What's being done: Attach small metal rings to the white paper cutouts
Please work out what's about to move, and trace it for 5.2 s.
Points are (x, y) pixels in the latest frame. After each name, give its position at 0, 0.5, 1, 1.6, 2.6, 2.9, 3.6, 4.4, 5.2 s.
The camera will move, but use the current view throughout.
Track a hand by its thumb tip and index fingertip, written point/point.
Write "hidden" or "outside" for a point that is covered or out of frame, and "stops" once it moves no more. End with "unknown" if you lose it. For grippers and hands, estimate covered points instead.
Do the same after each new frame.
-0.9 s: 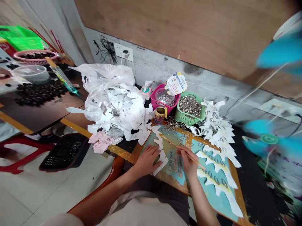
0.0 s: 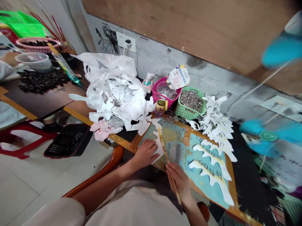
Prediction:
wooden glue brush: (169, 166) (167, 173) (176, 187) (200, 193) (192, 140) (190, 138) (190, 145) (194, 151) (199, 157)
right hand: (170, 172)/(165, 166) (169, 187)/(161, 180) (177, 204)/(175, 181) (197, 195)/(194, 190) (191, 138)/(188, 139) (189, 138)/(186, 138) (189, 141)/(187, 142) (195, 149)/(192, 149) (195, 151)/(192, 152)

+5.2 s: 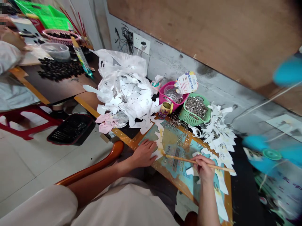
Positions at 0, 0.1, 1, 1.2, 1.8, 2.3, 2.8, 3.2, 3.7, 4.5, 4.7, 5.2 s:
wooden glue brush: (198, 163) (197, 160) (197, 165) (198, 167) (194, 165) (198, 170) (207, 162) (198, 168) (193, 158) (187, 154) (187, 147) (190, 144)
left hand: (156, 156)/(159, 146) (157, 156)/(159, 146) (156, 156)/(157, 148) (156, 156)/(158, 147) (156, 156)/(158, 148) (156, 156)/(157, 148) (157, 160)/(158, 149) (155, 156)/(154, 155) (153, 154)/(151, 156) (154, 142)/(158, 141) stops
right hand: (195, 157)/(192, 158) (195, 157)/(192, 156) (196, 161)/(192, 161) (196, 162)/(192, 162) (192, 162)/(189, 162) (197, 166)/(193, 165) (208, 161)/(208, 158) (200, 166)/(197, 167) (194, 157)/(193, 156) (187, 151)/(187, 154) (187, 145)/(187, 147) (188, 143)/(186, 144)

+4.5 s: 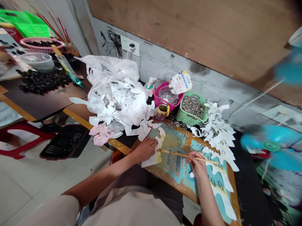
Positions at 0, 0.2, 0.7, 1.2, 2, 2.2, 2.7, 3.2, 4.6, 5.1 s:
wooden glue brush: (189, 157) (188, 150) (191, 147) (203, 126) (199, 117) (197, 135) (192, 144) (192, 144) (192, 146) (191, 147)
right hand: (189, 154)/(189, 157) (188, 148)/(188, 150) (188, 145)/(187, 146) (203, 123)/(203, 126) (198, 111)/(200, 118) (197, 131)/(196, 132) (190, 142)/(188, 142) (190, 142)/(188, 142) (191, 144)/(188, 145) (191, 144)/(187, 145)

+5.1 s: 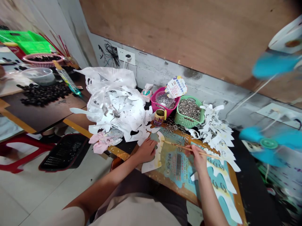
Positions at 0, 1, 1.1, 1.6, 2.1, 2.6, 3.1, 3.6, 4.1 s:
wooden glue brush: (190, 150) (173, 187) (179, 182) (188, 158) (191, 160) (189, 160) (190, 156) (235, 183) (209, 196)
left hand: (154, 150)/(158, 146) (154, 150)/(158, 146) (154, 150)/(158, 146) (154, 150)/(158, 146) (153, 150)/(158, 146) (154, 149)/(158, 146) (154, 149)/(159, 145) (154, 162)/(156, 155) (145, 168)/(148, 168)
right hand: (190, 147)/(186, 148) (171, 187)/(165, 181) (177, 184)/(173, 177) (188, 156)/(184, 156) (188, 156)/(185, 158) (188, 155)/(184, 158) (189, 151)/(183, 152) (238, 180)/(227, 170) (212, 190)/(205, 188)

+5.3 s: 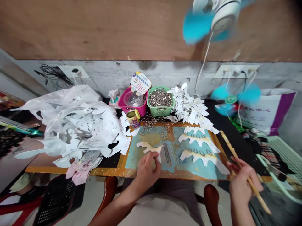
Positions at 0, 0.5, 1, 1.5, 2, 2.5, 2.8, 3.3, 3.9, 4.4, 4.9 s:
wooden glue brush: (244, 169) (236, 166) (268, 160) (260, 157) (208, 151) (208, 158) (208, 158) (208, 159) (206, 160) (209, 161) (211, 160)
white paper cutout: (150, 148) (167, 148) (188, 151) (196, 150) stops
white paper cutout with metal rings: (204, 158) (205, 158) (234, 162) (231, 163) (234, 160) stops
left hand: (156, 159)/(159, 157) (180, 154)/(183, 152) (208, 162)/(209, 155) (164, 139)/(165, 139) (162, 139)/(164, 135) (180, 142)/(183, 135) (189, 145)/(193, 140) (188, 145)/(191, 144) (191, 149)/(195, 150) (184, 134)/(188, 132) (179, 128)/(185, 125)
right hand: (248, 167)/(238, 158) (222, 167)/(229, 161) (253, 160)/(262, 157) (252, 156)/(256, 152) (203, 156)/(204, 150) (205, 162)/(204, 154) (205, 162)/(204, 155) (204, 162)/(204, 155) (204, 164)/(202, 156) (205, 164)/(204, 156) (207, 163)/(206, 156)

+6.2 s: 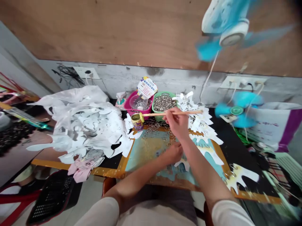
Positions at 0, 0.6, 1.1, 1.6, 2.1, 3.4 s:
wooden glue brush: (172, 114) (154, 104) (224, 155) (236, 172) (244, 179) (216, 172)
right hand: (166, 113)/(165, 117) (151, 102)/(150, 108) (223, 150)/(220, 151) (229, 166)/(226, 168) (229, 171)/(226, 171) (213, 167)/(208, 165)

